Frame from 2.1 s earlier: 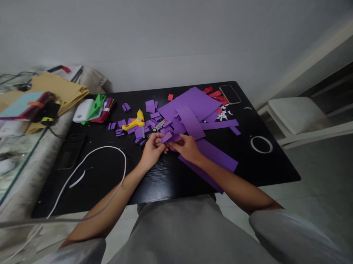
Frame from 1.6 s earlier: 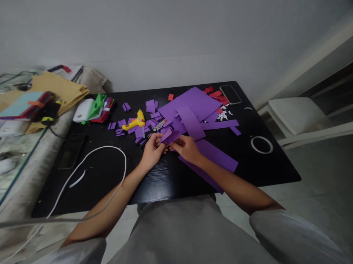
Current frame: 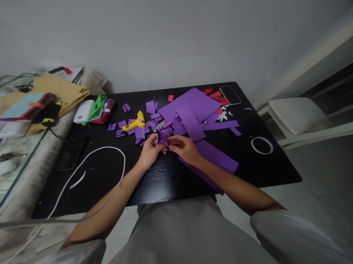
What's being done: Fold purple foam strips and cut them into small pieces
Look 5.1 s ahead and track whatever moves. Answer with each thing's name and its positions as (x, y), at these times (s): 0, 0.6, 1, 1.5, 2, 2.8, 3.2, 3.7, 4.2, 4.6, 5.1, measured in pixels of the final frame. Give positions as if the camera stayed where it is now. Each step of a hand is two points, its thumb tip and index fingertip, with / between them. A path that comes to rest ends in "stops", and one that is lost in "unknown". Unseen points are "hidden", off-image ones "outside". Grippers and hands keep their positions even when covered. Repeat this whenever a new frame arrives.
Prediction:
folded purple foam strip: (163, 137) (166, 135) (169, 137) (171, 142) stops
right hand: (167, 147)/(166, 141) (168, 145)/(167, 141) (168, 146)/(168, 142) (171, 143)/(171, 142) (170, 145)/(171, 140) (171, 145)/(171, 142) (170, 145)/(170, 140) (171, 142)/(170, 139) (174, 137)/(170, 137) (172, 140)/(175, 133) (170, 141)/(173, 138)

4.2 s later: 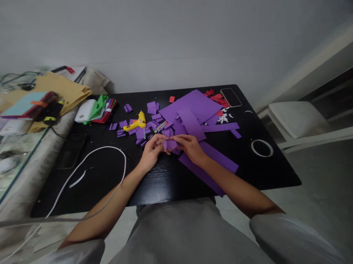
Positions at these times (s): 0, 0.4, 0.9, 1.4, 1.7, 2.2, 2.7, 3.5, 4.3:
right hand: (175, 138)/(171, 138) (173, 141)/(176, 135) (171, 142)/(173, 139) stops

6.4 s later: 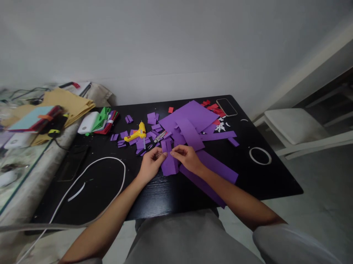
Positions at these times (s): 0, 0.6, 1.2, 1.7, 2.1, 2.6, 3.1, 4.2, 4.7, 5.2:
folded purple foam strip: (168, 157) (167, 158) (167, 158) (171, 158) (172, 157) (175, 151) (173, 155) (170, 160) (168, 157) (168, 157)
right hand: (170, 153)/(171, 154) (170, 153)/(172, 155) (169, 154)/(171, 155) (169, 154)/(172, 155) (170, 152)/(175, 155) (175, 146)/(179, 150) (171, 150)/(176, 153) (169, 157)/(170, 154) (171, 154)/(172, 149) (172, 153)/(173, 149)

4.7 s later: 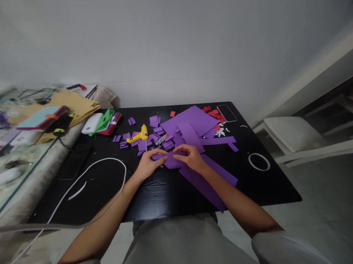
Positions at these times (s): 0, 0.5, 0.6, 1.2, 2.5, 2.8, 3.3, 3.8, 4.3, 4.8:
folded purple foam strip: (169, 159) (169, 159) (169, 160) (168, 160) (170, 151) (171, 152) (168, 154) stops
left hand: (169, 157)/(168, 154) (167, 156)/(167, 154) (167, 156)/(167, 154) (166, 158)/(167, 157) (166, 152)/(165, 153) (171, 157)/(168, 158) (171, 156)/(168, 156) (167, 154)/(164, 151) (163, 152)/(166, 153) (168, 155)/(167, 153)

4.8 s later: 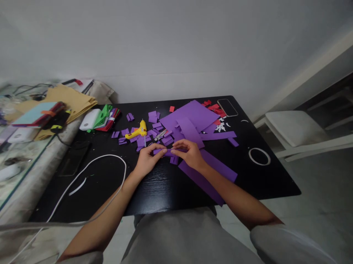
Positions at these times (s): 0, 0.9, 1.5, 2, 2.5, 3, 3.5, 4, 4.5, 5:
left hand: (167, 150)/(166, 148) (155, 141)/(161, 143) (169, 152)/(168, 150) (167, 153)/(165, 151) (169, 153)/(167, 152) (170, 154)/(168, 151) (169, 151)/(168, 151) stops

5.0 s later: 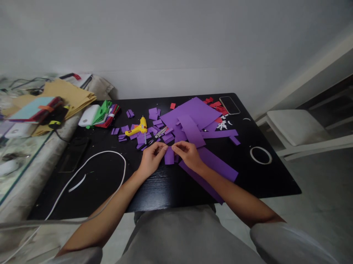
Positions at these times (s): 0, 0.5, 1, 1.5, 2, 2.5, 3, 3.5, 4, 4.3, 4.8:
folded purple foam strip: (169, 155) (170, 155) (169, 147) (167, 148) (169, 149) (169, 150) (170, 150) (173, 152) (173, 153) (167, 153) (168, 154)

